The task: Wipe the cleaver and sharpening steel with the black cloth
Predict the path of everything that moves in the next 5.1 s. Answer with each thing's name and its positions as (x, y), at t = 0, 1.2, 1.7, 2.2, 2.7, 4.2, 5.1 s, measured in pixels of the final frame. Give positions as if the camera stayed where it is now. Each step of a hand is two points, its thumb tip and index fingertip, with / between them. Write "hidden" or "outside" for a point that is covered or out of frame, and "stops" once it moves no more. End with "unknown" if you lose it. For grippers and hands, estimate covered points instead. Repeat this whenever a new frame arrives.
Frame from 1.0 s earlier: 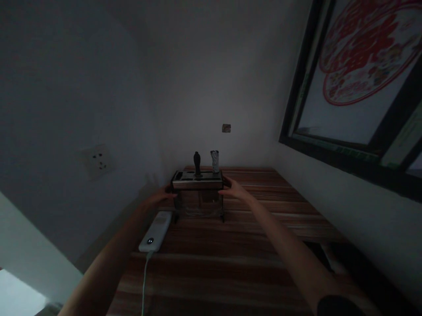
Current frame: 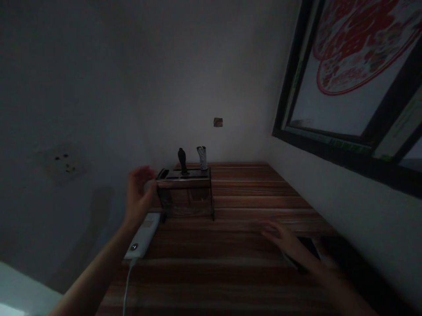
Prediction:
black cloth with white edge: (305, 251) (286, 259) (214, 238) (186, 233) stops
left hand: (157, 182)/(148, 168) (272, 244)/(274, 238) (205, 226)/(209, 220) (180, 222)/(183, 219) (185, 218)/(186, 219) (238, 251)/(238, 255) (241, 254)/(240, 257)
right hand: (263, 231)/(258, 223) (292, 246)/(284, 234) (226, 231)/(222, 223) (199, 227)/(196, 219) (224, 229)/(223, 234) (235, 227)/(243, 239) (232, 231)/(237, 244)

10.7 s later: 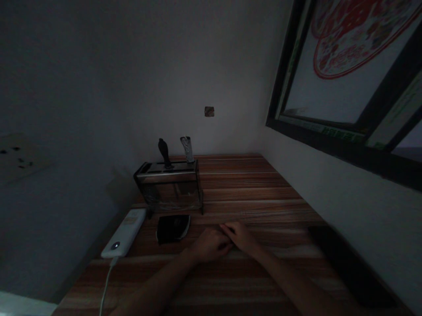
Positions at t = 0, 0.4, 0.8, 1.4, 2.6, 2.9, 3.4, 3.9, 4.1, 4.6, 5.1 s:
clear knife holder with metal top: (170, 187) (170, 187) (170, 187) (170, 187) (170, 187) (170, 187) (170, 187) (172, 187) (172, 189) (176, 187) (202, 183)
sharpening steel with black handle: (167, 166) (167, 166) (167, 166) (167, 166) (167, 166) (167, 166) (167, 166) (169, 168) (169, 168) (173, 168) (201, 162)
left hand: (229, 247)/(230, 248) (229, 246)/(231, 248) (230, 247)/(231, 248) (230, 246)/(231, 249) (207, 231)/(209, 233) (150, 195)/(151, 190) (138, 179)/(144, 173) (141, 180)/(149, 173) (142, 179)/(149, 174) (146, 179)/(153, 173) (173, 175)/(176, 165)
right hand: (221, 225)/(224, 237) (221, 225)/(224, 236) (221, 225)/(224, 237) (221, 225)/(224, 237) (222, 225)/(223, 234) (222, 214)/(224, 221) (197, 181)/(203, 168) (192, 181)/(197, 163) (194, 181)/(196, 165) (198, 180)/(199, 164) (224, 174)/(224, 160)

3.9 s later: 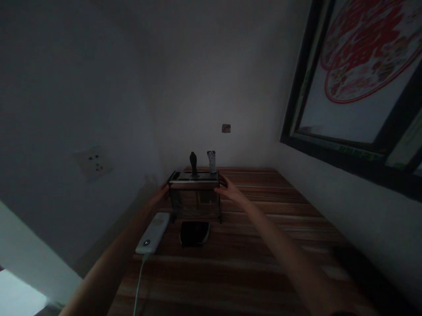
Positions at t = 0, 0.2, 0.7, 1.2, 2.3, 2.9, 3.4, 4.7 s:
clear knife holder with metal top: (195, 195) (195, 196) (199, 195) (222, 193) (240, 195) stops
black cloth with white edge: (194, 233) (194, 233) (194, 233) (194, 233) (194, 233) (194, 233) (196, 234) (250, 239)
sharpening steel with black handle: (194, 177) (194, 178) (198, 177) (222, 174) (240, 176) stops
left hand: (170, 186)/(175, 181) (170, 185)/(175, 182) (174, 186)/(178, 181) (197, 184)/(198, 175) (218, 185)/(217, 175) (198, 214)/(199, 209) (194, 229)/(194, 221) (240, 225)/(244, 219)
right hand: (214, 190)/(217, 175) (216, 190)/(217, 176) (220, 189)/(220, 175) (243, 186)/(242, 173) (263, 189)/(261, 177) (269, 207)/(268, 211) (209, 231)/(208, 221) (249, 234)/(246, 226)

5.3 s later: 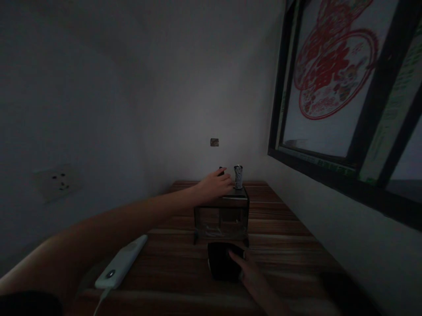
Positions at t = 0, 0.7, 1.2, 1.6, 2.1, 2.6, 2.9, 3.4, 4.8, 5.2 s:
black cloth with white edge: (226, 261) (226, 263) (224, 266) (225, 265) (226, 261) (233, 245) (235, 241) (232, 242) (228, 247) (228, 248)
sharpening steel with black handle: (222, 191) (220, 194) (219, 175) (214, 155) (229, 153) (238, 244) (238, 247) (237, 243) (237, 242) (243, 244)
left hand: (226, 190)/(229, 190) (228, 189)/(223, 192) (220, 165)/(217, 169) (213, 133)/(208, 138) (211, 175)/(201, 180) (226, 267)/(224, 271) (227, 271)/(228, 272) (223, 267)/(225, 269) (224, 267)/(226, 266) (224, 273)/(229, 266)
right hand: (232, 252)/(231, 243) (232, 253)/(231, 241) (231, 253)/(229, 245) (231, 252)/(229, 244) (233, 250)/(231, 242) (243, 241)/(240, 236) (246, 238)/(242, 234) (243, 241)/(241, 238) (229, 261)/(232, 243) (226, 256)/(229, 246)

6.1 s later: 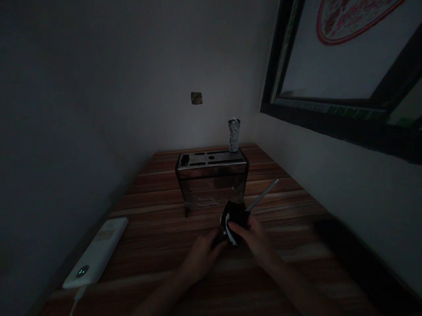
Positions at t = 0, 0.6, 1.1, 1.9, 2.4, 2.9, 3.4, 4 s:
black cloth with white edge: (235, 221) (248, 209) (269, 195) (263, 198) (238, 217) (231, 224) (236, 220) (259, 201)
right hand: (230, 222)/(232, 214) (244, 208)/(244, 199) (270, 191)/(270, 188) (263, 193)/(263, 191) (235, 216)/(235, 210) (225, 227)/(228, 220) (232, 219)/(232, 213) (258, 197)/(258, 194)

